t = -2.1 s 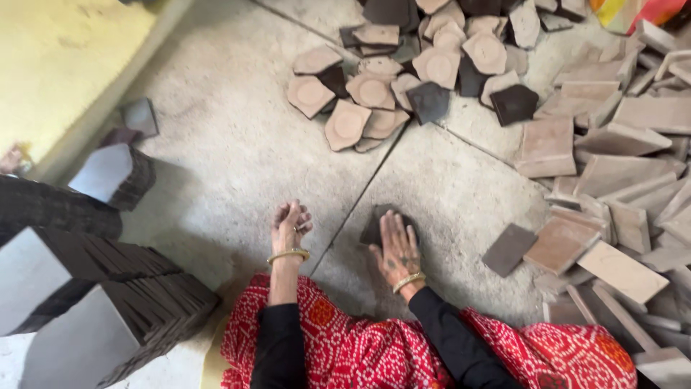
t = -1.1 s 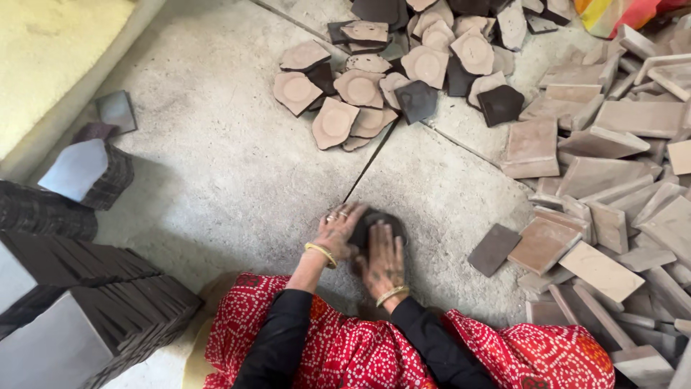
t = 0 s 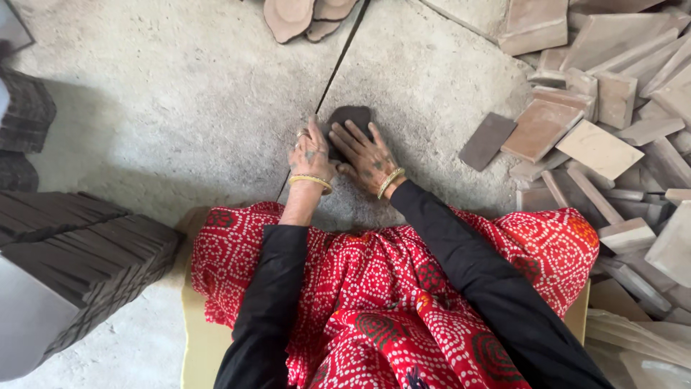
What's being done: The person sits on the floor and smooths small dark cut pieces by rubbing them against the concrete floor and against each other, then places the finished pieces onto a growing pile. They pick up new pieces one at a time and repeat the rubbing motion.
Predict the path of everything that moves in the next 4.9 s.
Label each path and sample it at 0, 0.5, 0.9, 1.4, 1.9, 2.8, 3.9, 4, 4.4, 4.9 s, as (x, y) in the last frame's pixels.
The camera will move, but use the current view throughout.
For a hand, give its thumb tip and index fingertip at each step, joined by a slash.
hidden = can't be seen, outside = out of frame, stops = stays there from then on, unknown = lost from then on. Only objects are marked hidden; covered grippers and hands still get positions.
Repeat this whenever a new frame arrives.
dark pointed arch-shaped tile: (349, 130) (348, 132) (356, 128) (366, 132) (364, 131) (364, 130) (363, 129) (362, 130) (365, 133) (359, 132)
left hand: (337, 165)/(306, 114) (336, 158)/(320, 141) (346, 164)/(335, 151) (345, 165)/(336, 153) (350, 167)/(338, 155) (270, 122)/(267, 115) (286, 123)/(275, 114) (290, 122)/(280, 112) (289, 120)/(280, 112) (287, 128)/(278, 120)
right hand: (340, 167)/(334, 130) (344, 157)/(348, 119) (352, 150)/(362, 113) (355, 163)/(358, 130) (351, 155)/(356, 118) (348, 131)/(362, 97) (347, 177)/(350, 138) (350, 168)/(352, 130) (361, 166)/(381, 133) (379, 169)/(383, 135)

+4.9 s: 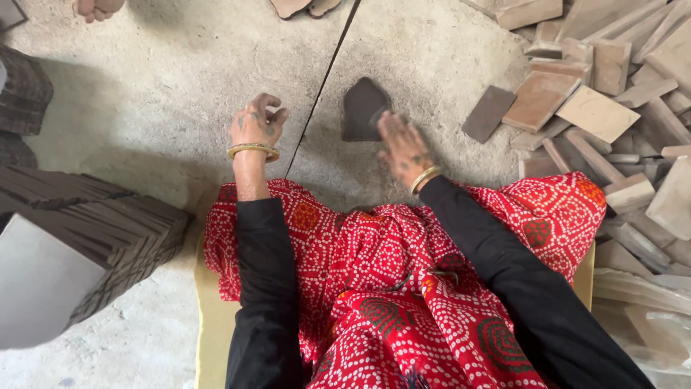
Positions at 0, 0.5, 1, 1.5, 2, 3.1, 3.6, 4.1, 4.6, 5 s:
dark pointed arch-shaped tile: (365, 111) (365, 111) (370, 107) (375, 112) (371, 111) (362, 108) (368, 125) (371, 129) (376, 129) (377, 132)
small gray rectangular rubbing stone: (382, 119) (373, 110) (374, 103) (368, 103) (379, 97) (373, 98) (359, 101) (354, 110) (369, 102) (367, 108)
left hand: (285, 114)/(275, 106) (304, 124)/(297, 108) (362, 131)/(355, 77) (359, 112)/(353, 83) (335, 147)/(365, 100) (339, 106)/(324, 80) (354, 128)/(342, 114) (359, 134)/(351, 126) (364, 131)/(361, 115) (357, 139)/(363, 120)
right hand: (377, 153)/(381, 119) (378, 118)/(381, 98) (383, 100)/(382, 98) (377, 99)/(376, 96) (390, 86)/(387, 85) (384, 90)/(386, 87) (368, 125)/(368, 104) (376, 134)/(372, 108) (382, 130)/(376, 104) (384, 133)/(377, 108)

